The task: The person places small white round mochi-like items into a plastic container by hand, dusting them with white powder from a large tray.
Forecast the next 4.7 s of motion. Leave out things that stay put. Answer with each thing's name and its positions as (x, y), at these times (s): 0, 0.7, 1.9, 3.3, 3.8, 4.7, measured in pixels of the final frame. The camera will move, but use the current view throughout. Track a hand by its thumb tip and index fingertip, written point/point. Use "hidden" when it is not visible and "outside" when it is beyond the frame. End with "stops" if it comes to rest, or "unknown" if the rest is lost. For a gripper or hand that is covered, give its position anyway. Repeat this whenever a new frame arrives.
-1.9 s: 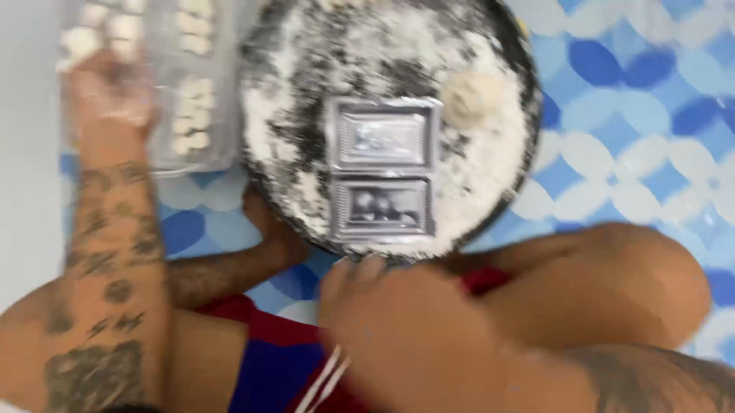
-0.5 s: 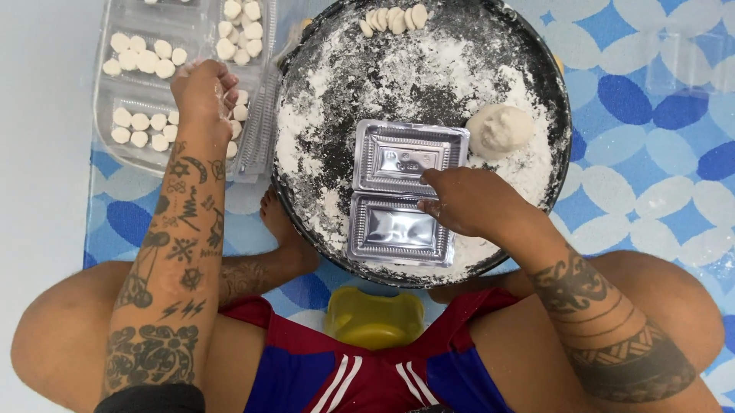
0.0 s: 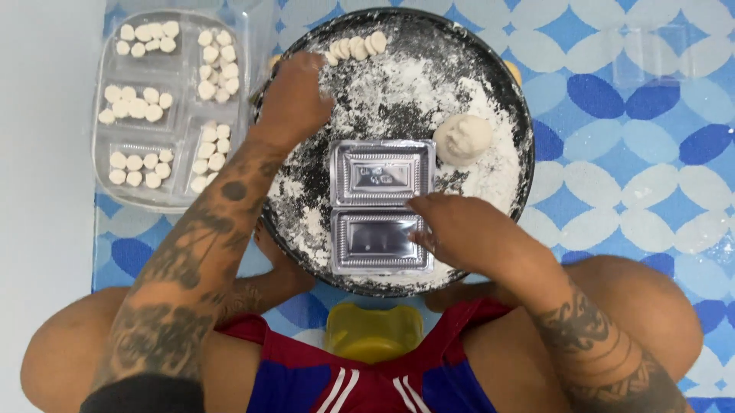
bunch of small white dough discs: (357, 47) (371, 45) (380, 74) (362, 125) (308, 107) (276, 137)
small white dough disc: hidden hidden hidden (397, 99) (355, 163) (351, 163)
left hand: (327, 97)/(326, 62) (340, 80)/(381, 52) (376, 121)/(375, 56) (372, 121)/(375, 114) (318, 99)/(317, 97) (274, 112)/(286, 109)
right hand: (410, 236)/(409, 206) (427, 237)/(425, 210) (442, 137)/(426, 129) (398, 110)/(402, 107) (357, 166)/(362, 163) (364, 167)/(369, 160)

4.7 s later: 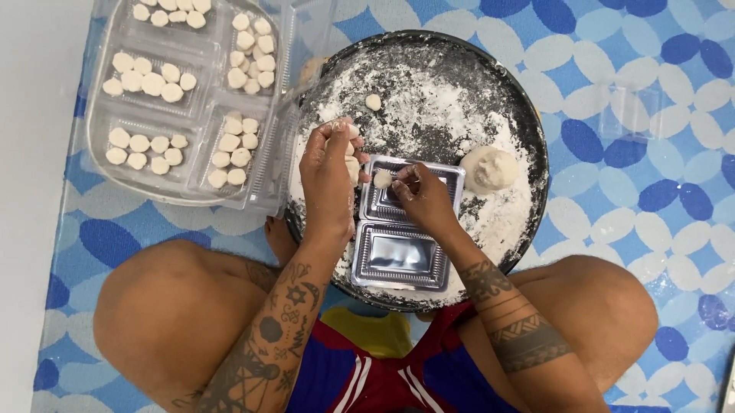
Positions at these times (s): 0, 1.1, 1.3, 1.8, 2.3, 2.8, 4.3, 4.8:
bunch of small white dough discs: (350, 158) (406, 206) (409, 210) (401, 210) (386, 214) (366, 212) hidden (411, 222)
small white dough disc: hidden hidden (424, 199) (414, 196) (401, 183) stops
small white dough disc: (373, 102) (373, 102) (373, 102) (373, 102) (373, 102) (373, 102) (420, 191) (425, 189)
left hand: (347, 131)/(352, 127) (421, 215)/(424, 202) (421, 222)/(419, 205) (415, 220)/(403, 206) (402, 227)/(392, 212) (379, 222)/(373, 209) (397, 237)/(388, 215) (416, 240)/(417, 222)
right hand: (397, 186)/(401, 179) (418, 200)/(422, 187) (420, 201)/(422, 189) (413, 200)/(417, 193) (408, 193)/(402, 187) (416, 164)/(416, 155) (420, 202)/(428, 185) (455, 241)/(453, 223)

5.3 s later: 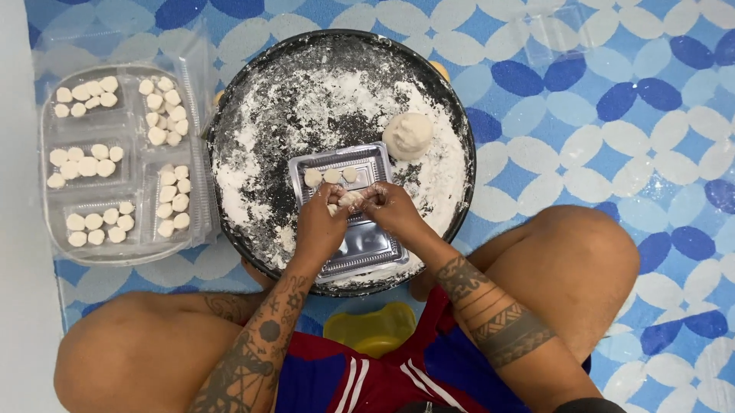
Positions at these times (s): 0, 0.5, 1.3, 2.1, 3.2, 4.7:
bunch of small white dough discs: (347, 201) (347, 195) hidden (343, 193) (327, 214) hidden
left hand: (352, 212)/(347, 200) (354, 205)/(355, 194) (343, 206)/(333, 191) (350, 204)/(348, 190) (330, 217)/(333, 217) (359, 207)/(343, 202)
right hand: (359, 201)/(360, 199) (368, 180)/(365, 174) (366, 186)/(361, 172) (358, 192)/(355, 180) (337, 208)/(342, 205) (368, 188)/(371, 175)

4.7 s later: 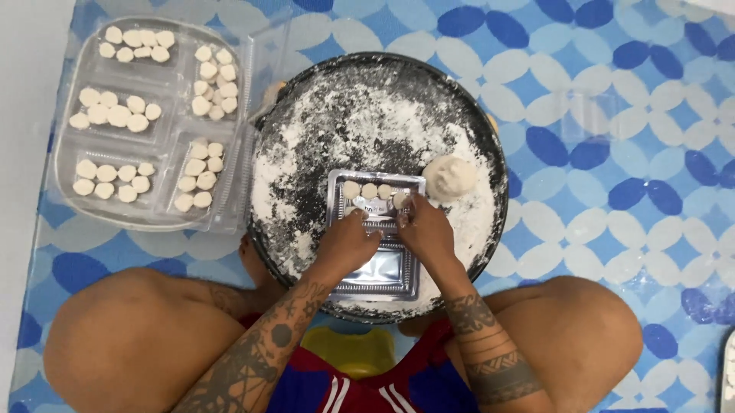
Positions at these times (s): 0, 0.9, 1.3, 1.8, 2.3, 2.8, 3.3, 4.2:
bunch of small white dough discs: hidden (385, 221) (381, 224) (355, 214) (353, 210) (366, 215) (393, 220) (369, 195)
left hand: (390, 238)/(371, 225) (390, 238)/(389, 217) (394, 241)/(381, 228) (361, 225)/(355, 210) (363, 224)/(353, 208) (374, 228)/(364, 210) (395, 234)/(388, 218) (371, 200)/(367, 188)
right hand: (399, 219)/(403, 205) (401, 224)/(395, 217) (406, 227)/(398, 221) (382, 219)/(383, 213) (382, 218)/(373, 212) (405, 203)/(399, 193) (403, 216)/(402, 206) (408, 227)/(399, 216)

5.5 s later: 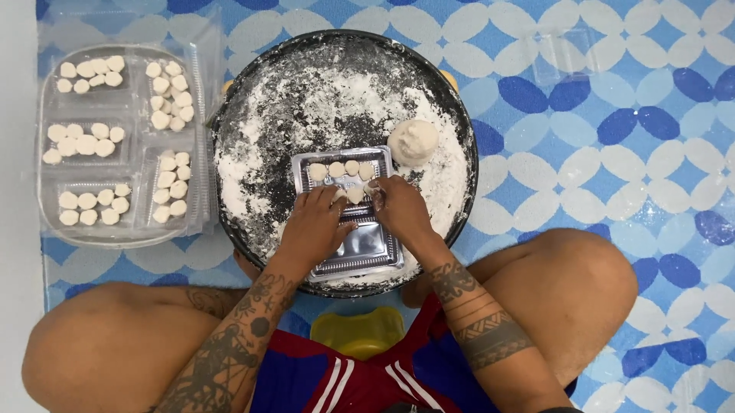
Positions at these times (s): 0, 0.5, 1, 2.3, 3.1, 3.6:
left hand: (354, 228)/(345, 204) (353, 230)/(338, 204) (314, 203)/(293, 177) (314, 200)/(305, 182) (305, 178)/(294, 153) (304, 171)/(292, 154)
right hand: (377, 198)/(372, 195) (375, 193)/(376, 168) (382, 193)/(396, 176) stops

